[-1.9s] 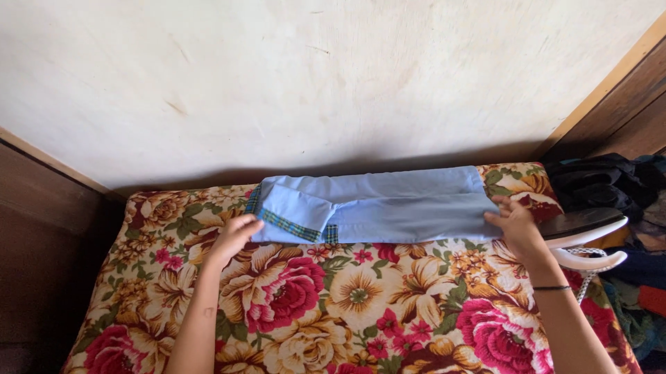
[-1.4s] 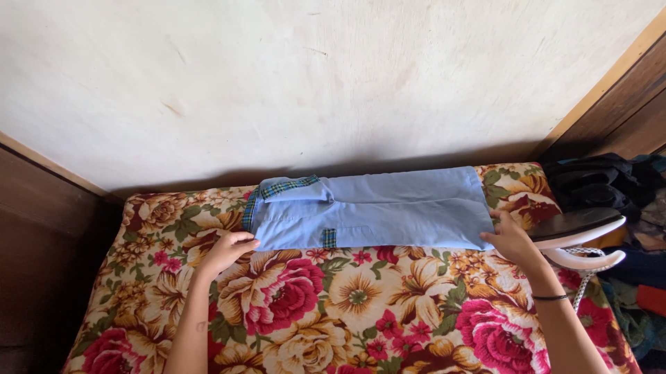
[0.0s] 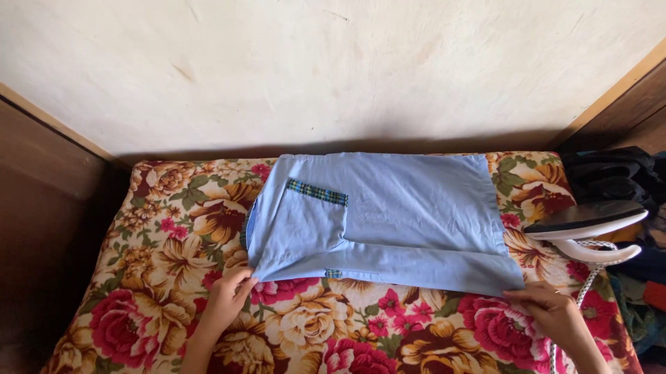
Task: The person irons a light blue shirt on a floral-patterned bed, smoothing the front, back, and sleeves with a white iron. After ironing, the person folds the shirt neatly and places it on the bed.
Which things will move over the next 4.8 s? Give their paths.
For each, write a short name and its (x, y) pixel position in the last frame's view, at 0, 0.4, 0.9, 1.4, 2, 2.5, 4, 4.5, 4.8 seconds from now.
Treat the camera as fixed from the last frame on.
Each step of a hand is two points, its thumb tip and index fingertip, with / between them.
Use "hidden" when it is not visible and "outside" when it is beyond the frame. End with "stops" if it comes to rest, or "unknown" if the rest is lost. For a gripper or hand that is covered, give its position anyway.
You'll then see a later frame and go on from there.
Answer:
light blue shirt: (380, 220) (378, 220) (376, 219) (379, 222) (380, 205) (391, 140) (381, 268) stops
left hand: (255, 279)/(256, 278) (267, 257)/(258, 270) (262, 254)/(259, 259) (257, 275)/(251, 278) (258, 214)/(259, 213) (216, 154)/(226, 144) (352, 194)/(354, 194) (383, 195)/(368, 195) (441, 197)/(422, 195)
right hand: (521, 302)/(505, 293) (503, 260)/(507, 247) (499, 255)/(495, 250) (511, 268)/(519, 271) (505, 210)/(503, 214) (569, 166)/(560, 162) (486, 206)/(488, 200) (508, 211)/(514, 188) (600, 258)/(654, 243)

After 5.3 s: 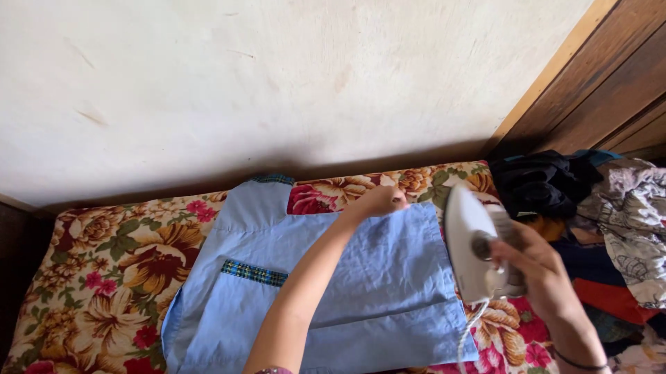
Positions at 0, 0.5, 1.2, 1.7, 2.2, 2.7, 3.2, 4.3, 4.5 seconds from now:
white clothes iron: (477, 245) (409, 262) (423, 240) (458, 233) (392, 270) (348, 269) (371, 270) (393, 271) (331, 281)
left hand: (404, 205)/(405, 210) (371, 210)/(363, 214) (366, 213)/(356, 210) (260, 223)/(249, 207) (216, 247)/(206, 238) (212, 248)/(206, 260) (208, 250)/(203, 258) (206, 248)/(207, 251) (209, 248)/(208, 249)
right hand: (498, 246)/(490, 220) (414, 247)/(418, 230) (427, 218)/(430, 208) (452, 220)/(449, 196) (399, 267)/(389, 251) (345, 260)/(349, 245) (382, 262)/(383, 248) (403, 269)/(414, 259) (335, 278)/(354, 271)

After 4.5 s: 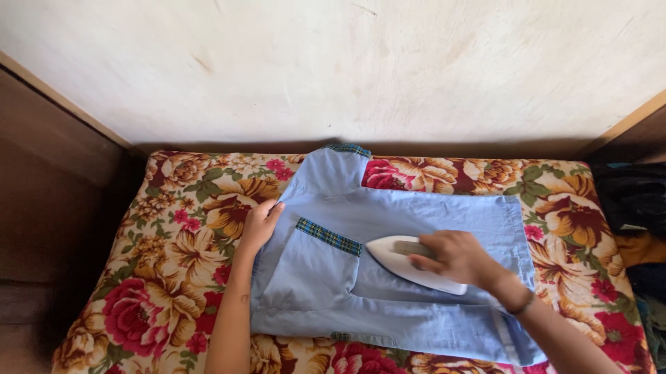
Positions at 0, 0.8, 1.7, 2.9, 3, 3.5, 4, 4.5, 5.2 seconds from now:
white clothes iron: (414, 263) (387, 231) (429, 234) (421, 252) (393, 242) (342, 182) (350, 226) (317, 180) (449, 249)
left hand: (283, 207)/(280, 208) (280, 208)/(277, 211) (284, 205)/(280, 214) (291, 179)/(290, 195) (303, 171)/(301, 180) (303, 179)/(298, 182) (288, 185)/(287, 191) (288, 187)/(288, 190) (282, 209)/(264, 223)
right hand: (411, 260)/(431, 257) (376, 217)/(392, 213) (418, 220)/(418, 207) (414, 243)/(407, 218) (390, 239)/(382, 215) (333, 163)/(331, 151) (341, 217)/(335, 199) (302, 163)/(299, 147) (444, 237)/(437, 213)

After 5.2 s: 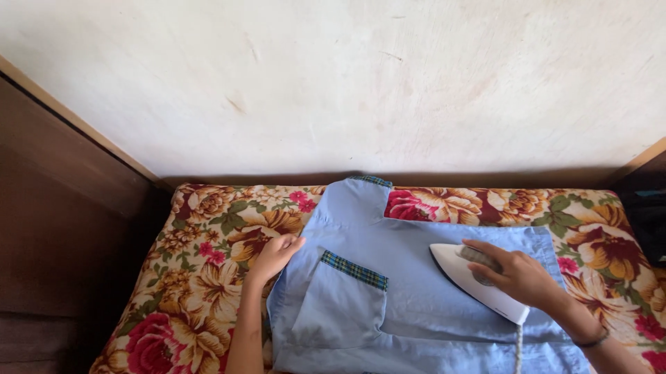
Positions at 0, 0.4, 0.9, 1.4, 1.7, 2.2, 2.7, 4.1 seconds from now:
white clothes iron: (479, 279) (362, 251) (378, 259) (526, 285) (477, 295) (416, 290) (487, 281) (397, 246)
left hand: (305, 239)/(287, 254) (295, 242)/(296, 251) (293, 244)/(295, 251) (293, 246)/(293, 244) (334, 272)/(317, 257) (328, 262)/(312, 245) (341, 282)/(323, 253) (340, 280)/(326, 254)
right hand: (474, 267)/(463, 242) (342, 232)/(339, 229) (356, 242)/(357, 236) (521, 263)/(517, 249) (463, 287)/(450, 282) (400, 275)/(401, 265) (474, 262)/(467, 254) (373, 234)/(376, 224)

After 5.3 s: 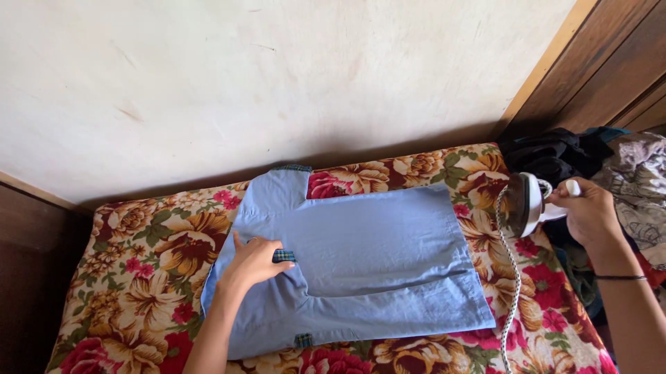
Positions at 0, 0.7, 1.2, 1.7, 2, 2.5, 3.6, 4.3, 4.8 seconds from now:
light blue shirt: (343, 268) (343, 268) (343, 268) (343, 268) (343, 268) (352, 259) (353, 278) stops
white clothes iron: (533, 204) (541, 216) (531, 214) (522, 210) stops
left hand: (293, 265)/(281, 252) (290, 252)/(292, 246) (280, 248)/(282, 237) (249, 197)/(244, 200) (265, 176)/(250, 180) (268, 170)/(265, 163) (242, 318)/(252, 310) (222, 238)/(228, 256) (234, 231)/(233, 232)
right hand: (549, 198)/(561, 195) (548, 211)/(547, 187) (545, 208)/(546, 180) (595, 222)/(592, 200) (435, 201)/(416, 189) (426, 199)/(427, 195) (459, 238)/(445, 235) (469, 244)/(453, 246) (433, 225)/(427, 219)

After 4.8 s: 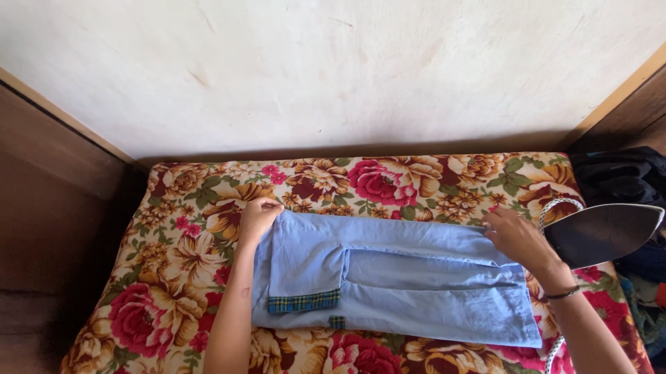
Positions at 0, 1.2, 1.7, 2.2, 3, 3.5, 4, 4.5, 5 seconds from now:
light blue shirt: (393, 276) (392, 245) (392, 242) (387, 246) (387, 246) (385, 248) (349, 240) (331, 238) (326, 236)
left hand: (283, 207)/(281, 208) (286, 251)/(281, 260) (287, 266)/(280, 265) (311, 260)/(310, 257) (463, 221)/(470, 223) (499, 220)/(503, 217) (371, 175)/(381, 182) (274, 197)/(285, 202) (273, 195)/(275, 199)
right hand: (489, 234)/(483, 227) (390, 252)/(383, 240) (341, 260)/(336, 255) (458, 259)/(454, 246) (506, 280)/(534, 280) (508, 283)/(531, 268) (403, 264)/(412, 246) (291, 278)/(283, 268) (291, 269)/(285, 256)

